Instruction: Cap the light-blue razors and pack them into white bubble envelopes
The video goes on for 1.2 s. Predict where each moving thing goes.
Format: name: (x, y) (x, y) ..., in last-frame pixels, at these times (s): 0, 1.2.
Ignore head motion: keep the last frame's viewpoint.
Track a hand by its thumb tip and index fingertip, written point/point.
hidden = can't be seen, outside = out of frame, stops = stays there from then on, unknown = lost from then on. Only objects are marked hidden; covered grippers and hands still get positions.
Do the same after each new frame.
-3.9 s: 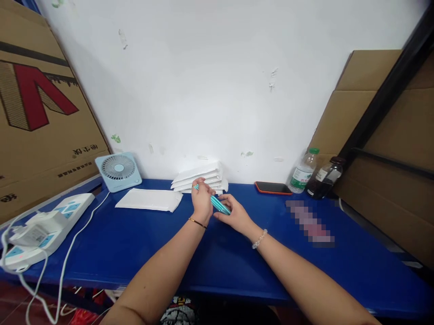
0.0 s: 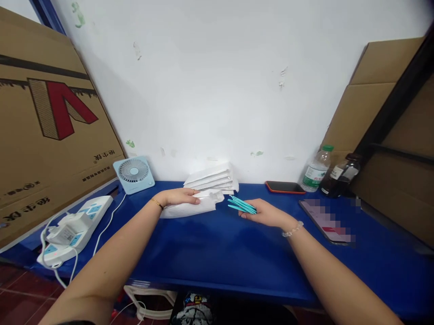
white bubble envelope: (190, 206) (226, 205)
left hand: (199, 204)/(203, 202) (218, 193)/(238, 185)
right hand: (243, 216)/(242, 217) (234, 178)/(225, 166)

